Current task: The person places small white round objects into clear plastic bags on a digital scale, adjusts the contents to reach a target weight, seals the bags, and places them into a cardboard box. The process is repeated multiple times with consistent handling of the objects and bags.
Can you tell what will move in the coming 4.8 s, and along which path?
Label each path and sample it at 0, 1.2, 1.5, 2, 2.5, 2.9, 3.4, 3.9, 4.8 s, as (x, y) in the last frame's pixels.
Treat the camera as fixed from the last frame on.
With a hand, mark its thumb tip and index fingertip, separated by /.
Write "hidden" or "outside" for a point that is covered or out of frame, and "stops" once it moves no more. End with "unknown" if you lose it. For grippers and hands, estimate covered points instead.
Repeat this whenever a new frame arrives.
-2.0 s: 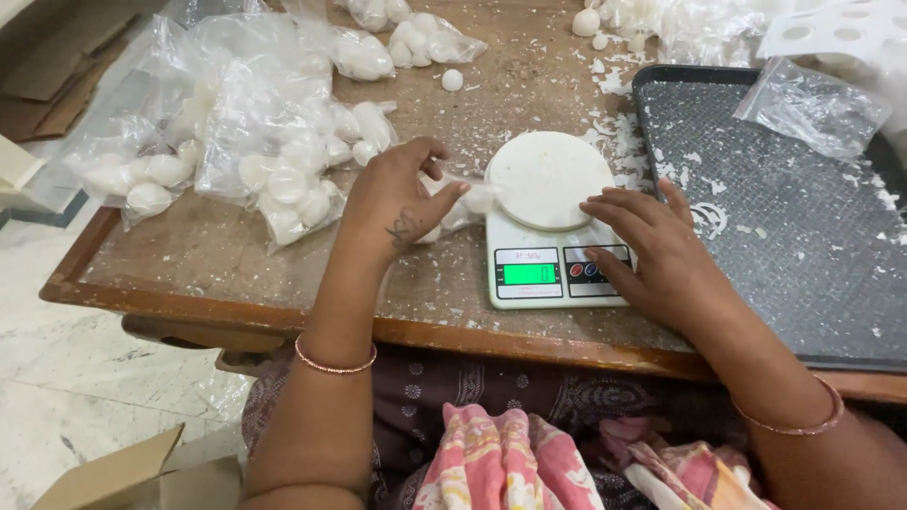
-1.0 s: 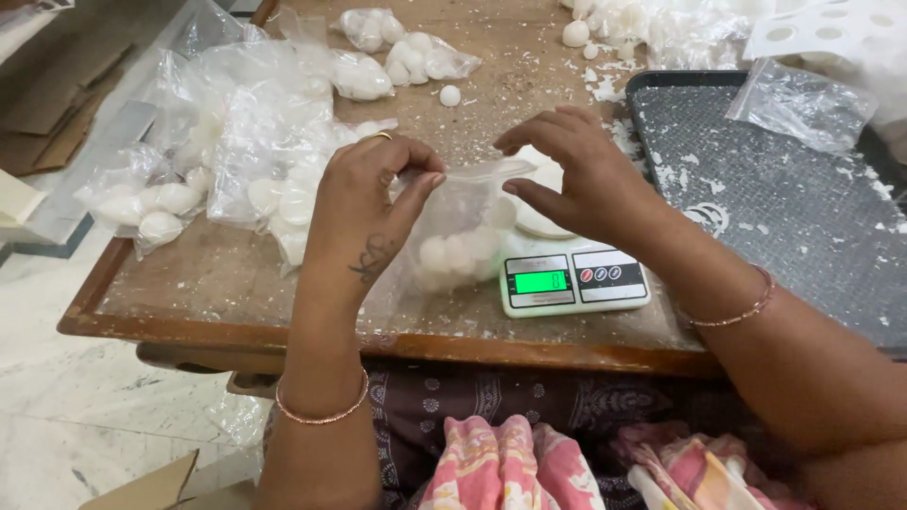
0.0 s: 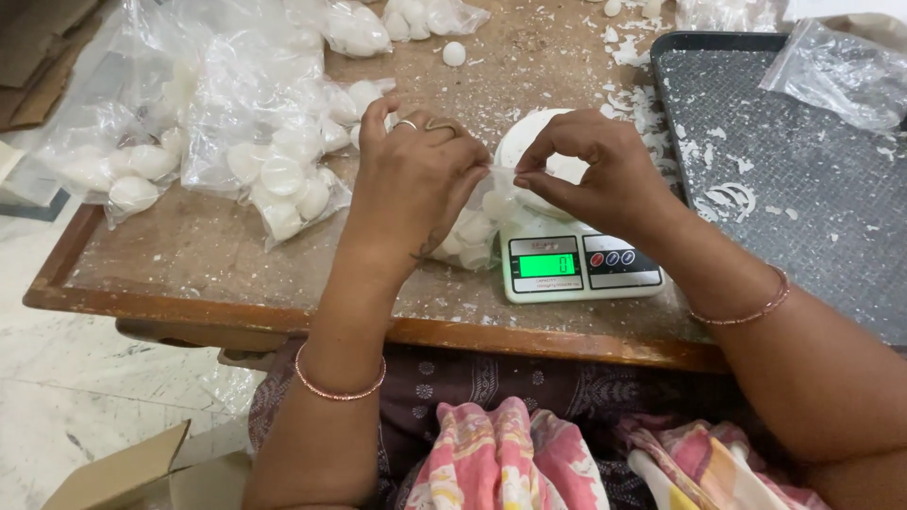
left hand: (488, 170)/(479, 158) (500, 180)/(489, 175) (498, 189)/(490, 174) (495, 186)/(485, 178) (497, 187)/(490, 186) (495, 191)/(490, 184) (497, 190)/(490, 187) (485, 188)/(477, 184) (483, 200)/(476, 198)
right hand: (518, 182)/(528, 173) (514, 181)/(534, 180) (512, 185)/(525, 181) (507, 194)/(519, 185) stops

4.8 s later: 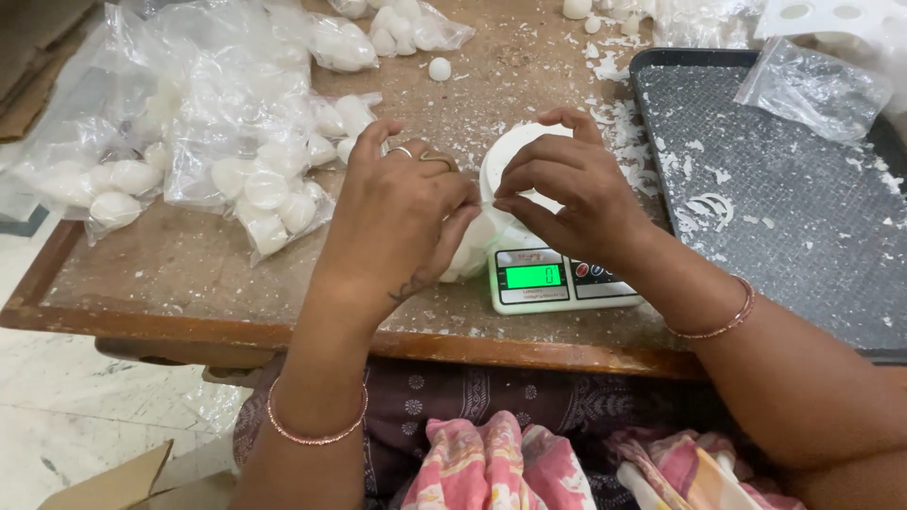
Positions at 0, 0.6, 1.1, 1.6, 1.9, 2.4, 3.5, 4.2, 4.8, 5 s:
clear zip bag of white round pieces: (471, 244) (459, 244) (463, 248) (451, 244) (454, 246) (456, 247) (463, 247) (457, 245) (486, 207) (535, 149)
left hand: (473, 209)/(466, 207) (457, 206)/(450, 205) (461, 209)/(454, 208) (446, 206)/(435, 200) (451, 216)/(437, 215) (454, 212)/(444, 208) (463, 209)/(453, 204) (450, 210)/(437, 206) (486, 191)/(465, 148) (524, 213)/(468, 124)
right hand: (496, 204)/(513, 197) (489, 211)/(503, 198) (490, 210)/(504, 202) (490, 209)/(508, 206) (491, 214)/(506, 208) (487, 219)/(507, 214) (490, 224)/(501, 211) (493, 217)/(512, 211) (511, 190)/(506, 196) (569, 123)/(567, 130)

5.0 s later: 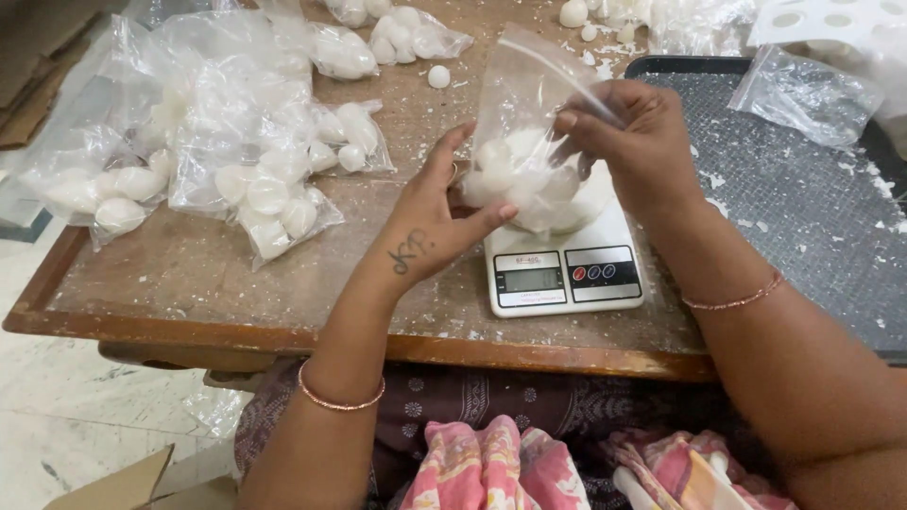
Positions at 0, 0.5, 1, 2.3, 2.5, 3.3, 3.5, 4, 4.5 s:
clear zip bag of white round pieces: (531, 149) (558, 150) (551, 161) stops
left hand: (521, 212)/(465, 126) (550, 248)/(535, 153) (551, 238)/(531, 145) (549, 236)/(527, 139) (546, 232)/(519, 134) (540, 232)/(508, 131) (540, 233)/(508, 132) (539, 238)/(509, 143) (539, 237)/(513, 139)
right hand: (564, 123)/(562, 130) (600, 93)/(612, 58) (545, 172)/(541, 160) (584, 105)/(589, 114) (581, 105)/(586, 114) (576, 111)/(579, 117) (572, 113)/(576, 120) (564, 117)/(571, 123) (561, 120)/(570, 126)

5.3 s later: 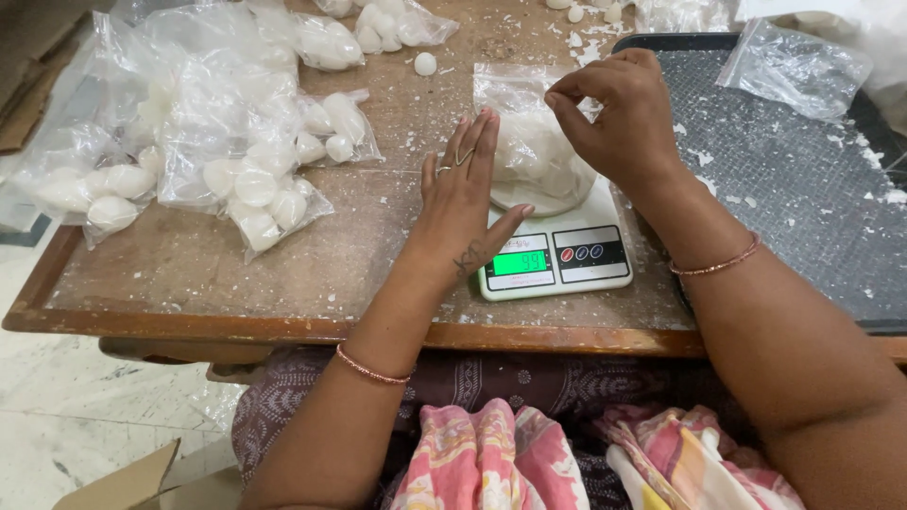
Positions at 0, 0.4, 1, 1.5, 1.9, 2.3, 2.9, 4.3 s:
left hand: (531, 210)/(492, 114) (530, 209)/(487, 114) (537, 211)/(488, 110) (534, 214)/(485, 114) (528, 214)/(475, 116) (531, 211)/(487, 114) (536, 239)/(524, 145) (530, 191)/(474, 108)
right hand: (555, 98)/(561, 102) (554, 97)/(563, 104) (566, 94)/(568, 101) (573, 98)/(575, 105) (574, 95)/(577, 100) (587, 79)/(592, 82) (551, 149)/(557, 135) (641, 62)/(643, 62)

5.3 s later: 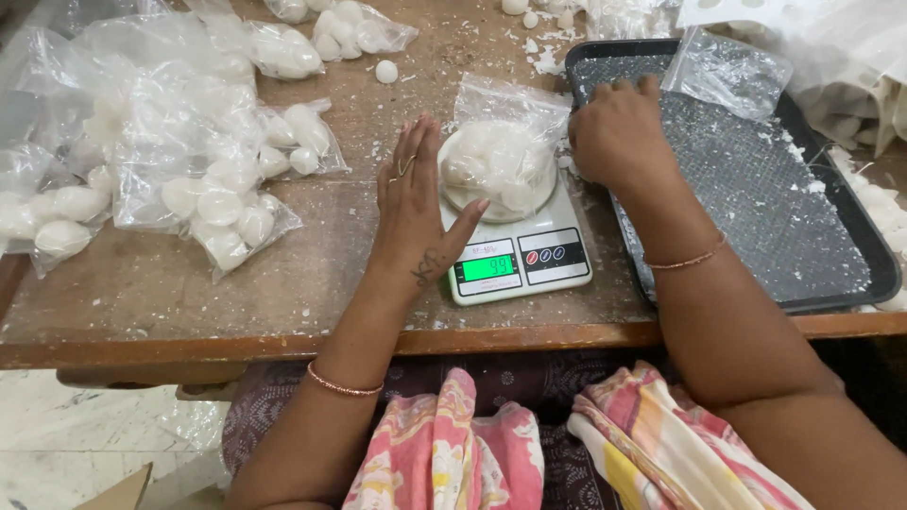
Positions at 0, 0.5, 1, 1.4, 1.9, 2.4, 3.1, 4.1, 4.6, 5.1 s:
left hand: (487, 204)/(431, 121) (487, 204)/(433, 123) (488, 205)/(434, 122) (476, 197)/(432, 121) (470, 194)/(433, 122) (476, 201)/(434, 127) stops
right hand: (585, 152)/(582, 153) (601, 129)/(600, 135) (580, 73)/(582, 75) (571, 80)/(567, 85) (625, 53)/(623, 64) (658, 178)/(675, 162) (614, 114)/(621, 104) (596, 79)/(599, 79) (528, 126)/(539, 122) (488, 159)/(489, 131)

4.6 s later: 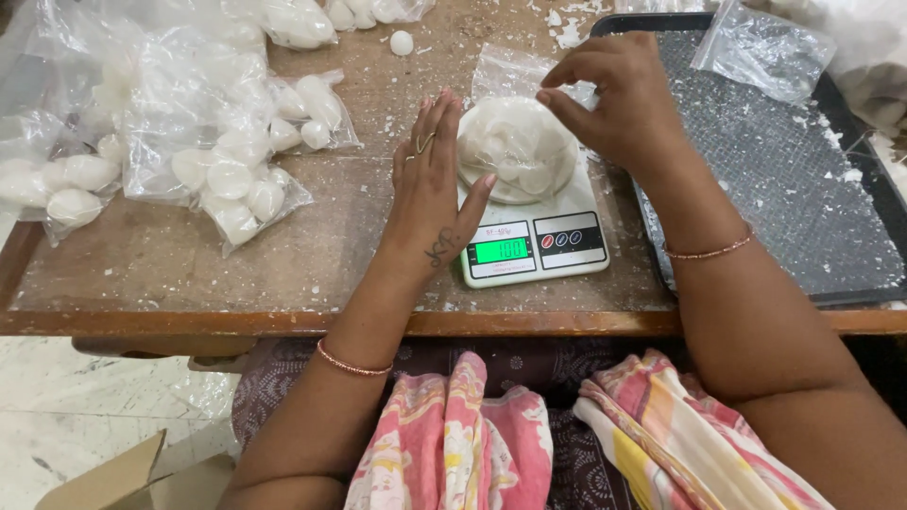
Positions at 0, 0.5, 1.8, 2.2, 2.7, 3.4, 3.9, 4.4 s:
clear zip bag of white round pieces: (519, 130) (508, 133) (519, 128) (507, 146) (510, 190) (858, 362) outside outside
left hand: (492, 179)/(449, 98) (491, 178)/(449, 99) (490, 182)/(449, 101) (501, 170)/(416, 84) (491, 166)/(497, 164) (809, 314)/(824, 300) outside outside
right hand: (545, 98)/(557, 93) (502, 132)/(504, 102) (572, 80)/(588, 81) (563, 85)/(559, 93) (528, 190)/(490, 133) (884, 355)/outside outside outside

